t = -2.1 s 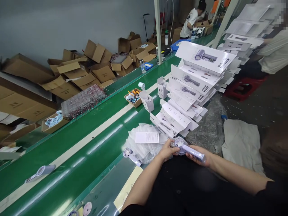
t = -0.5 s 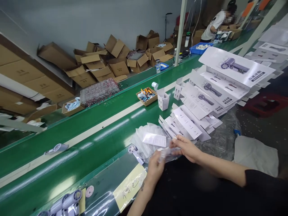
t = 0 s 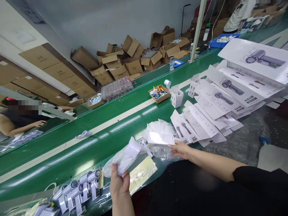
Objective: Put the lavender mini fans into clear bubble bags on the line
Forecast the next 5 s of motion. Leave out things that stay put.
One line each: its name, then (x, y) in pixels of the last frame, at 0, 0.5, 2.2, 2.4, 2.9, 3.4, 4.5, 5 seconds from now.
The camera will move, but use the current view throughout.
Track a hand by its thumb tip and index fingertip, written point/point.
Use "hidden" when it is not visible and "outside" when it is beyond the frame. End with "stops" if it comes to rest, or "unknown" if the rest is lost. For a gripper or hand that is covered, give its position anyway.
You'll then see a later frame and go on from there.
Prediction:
lavender mini fan: (126, 156) (133, 151) (170, 140) hidden hidden hidden hidden hidden
lavender mini fan: (145, 146) (145, 146) (145, 146) (145, 146) (145, 146) (140, 152) (190, 161) (181, 158)
clear bubble bag: (122, 158) (130, 153) (173, 141) (168, 95) hidden hidden hidden hidden
clear bubble bag: hidden hidden hidden hidden hidden hidden (166, 146) (157, 137)
white fan box: (161, 139) (164, 142) (169, 141) (163, 98) (169, 98) hidden (177, 97) (177, 97)
left hand: (115, 162)/(116, 162) (123, 157)/(121, 154) (171, 153)/(174, 148) (130, 146)/(131, 146) (146, 156)/(145, 158) (141, 152)/(142, 154) (164, 145)/(166, 145) (170, 154)/(172, 152)
right hand: (168, 146)/(169, 143) (172, 149)/(168, 141) (180, 149)/(173, 138) (173, 104)/(166, 91) (175, 100)/(170, 93) (161, 108)/(165, 107) (191, 163)/(179, 149) (172, 155)/(170, 146)

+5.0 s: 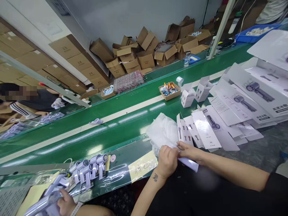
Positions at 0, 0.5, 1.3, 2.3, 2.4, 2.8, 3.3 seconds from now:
lavender mini fan: (185, 160) (183, 157) (177, 152) (154, 103) (146, 93) (150, 104) (157, 103)
clear bubble bag: (163, 135) (168, 143) (173, 151) (154, 104) (144, 92) (149, 105) (156, 103)
white fan box: (181, 130) (181, 130) (184, 131) (167, 109) (158, 106) (156, 113) (158, 111)
left hand: (174, 153)/(176, 152) (173, 150)/(175, 151) (171, 150)/(171, 149) (147, 105)/(150, 105) (140, 89)/(139, 91) (144, 104)/(144, 104) (157, 99)/(153, 99)
right hand: (177, 155)/(175, 146) (179, 149)/(182, 150) (189, 125)/(193, 112) (163, 111)/(156, 102) (156, 105)/(153, 95) (156, 111)/(153, 104) (161, 111)/(157, 104)

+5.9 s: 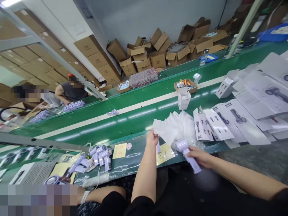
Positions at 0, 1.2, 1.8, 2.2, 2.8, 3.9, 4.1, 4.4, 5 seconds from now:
lavender mini fan: (188, 155) (221, 140) (216, 148) (218, 155) (223, 155) (224, 144) (218, 144) (211, 142) (173, 112)
clear bubble bag: hidden hidden (191, 130) (198, 133) (198, 140) (221, 143) (215, 144) (209, 142) (171, 112)
left hand: (154, 127)/(154, 128) (186, 128)/(187, 129) (196, 139)/(195, 140) (200, 143)/(203, 143) (206, 156)/(208, 155) (223, 152)/(208, 136) (220, 145)/(207, 132) (205, 140)/(204, 139) (164, 119)/(160, 116)
right hand: (186, 154)/(183, 151) (221, 140)/(210, 132) (218, 148)/(203, 138) (213, 151)/(208, 144) (216, 147)/(212, 142) (238, 143)/(235, 147) (223, 134)/(221, 138) (209, 121)/(209, 108) (208, 129)/(214, 108)

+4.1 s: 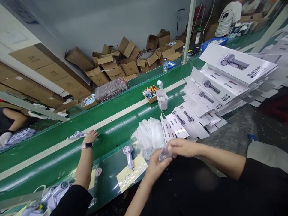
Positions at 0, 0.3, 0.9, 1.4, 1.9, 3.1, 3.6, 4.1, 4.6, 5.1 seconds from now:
lavender mini fan: (165, 154) (162, 152) (120, 133) (102, 162) (114, 149) (145, 98) hidden hidden hidden hidden
lavender mini fan: (129, 156) (129, 156) (129, 156) (129, 156) (129, 156) (129, 156) (129, 156) (128, 156) (148, 138) (150, 152)
clear bubble bag: (163, 154) (160, 152) (117, 134) (99, 165) (111, 151) (144, 97) hidden hidden hidden hidden
white fan box: (167, 130) (168, 130) (158, 130) (140, 111) (140, 109) (148, 106) (148, 110) (149, 108) (157, 102) (157, 102)
left hand: (164, 156)/(158, 143) (156, 152)/(157, 151) (107, 145)/(105, 142) (87, 180)/(84, 175) (104, 158)/(100, 157) (146, 100)/(145, 96) (143, 108)/(142, 105) (131, 160)/(128, 163) (136, 147)/(137, 147) (126, 150)/(128, 150)
right hand: (168, 143)/(169, 146) (168, 127)/(167, 114) (157, 141)/(162, 118) (140, 114)/(140, 112) (137, 111)/(137, 106) unknown

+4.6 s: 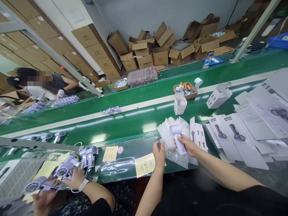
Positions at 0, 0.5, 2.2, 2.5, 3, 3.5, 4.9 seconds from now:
lavender mini fan: (178, 139) (181, 156) (195, 187) (205, 178) (190, 158) (170, 138) (202, 152)
clear bubble bag: hidden hidden (180, 167) (206, 180) (192, 158) (171, 138) (209, 157)
white fan box: (198, 135) (198, 135) (198, 135) (198, 135) (200, 137) (196, 134) (201, 150)
left hand: (164, 144)/(164, 143) (155, 144)/(155, 143) (186, 175)/(186, 177) (197, 174)/(195, 172) (190, 153)/(188, 154) (164, 138)/(162, 137) (207, 162)/(212, 155)
right hand: (176, 138)/(175, 138) (180, 154)/(176, 149) (196, 178)/(199, 184) (226, 181)/(223, 186) (195, 132)/(203, 125) (194, 143)/(202, 127) (208, 166)/(204, 149)

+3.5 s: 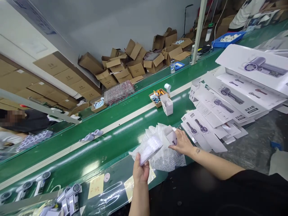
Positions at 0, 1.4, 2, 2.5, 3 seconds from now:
lavender mini fan: (149, 149) (180, 154) hidden hidden hidden
clear bubble bag: (146, 150) (182, 157) hidden hidden hidden
white fan box: (171, 137) (176, 153) (157, 110) (152, 112) (152, 112)
left hand: (139, 153)/(139, 152) (180, 163)/(183, 155) (146, 154)/(147, 156) (152, 166)/(154, 171) (145, 142)/(143, 140)
right hand: (170, 147)/(173, 130) (184, 166)/(178, 151) (163, 118)/(159, 107) (155, 115)/(151, 107) (173, 146)/(178, 136)

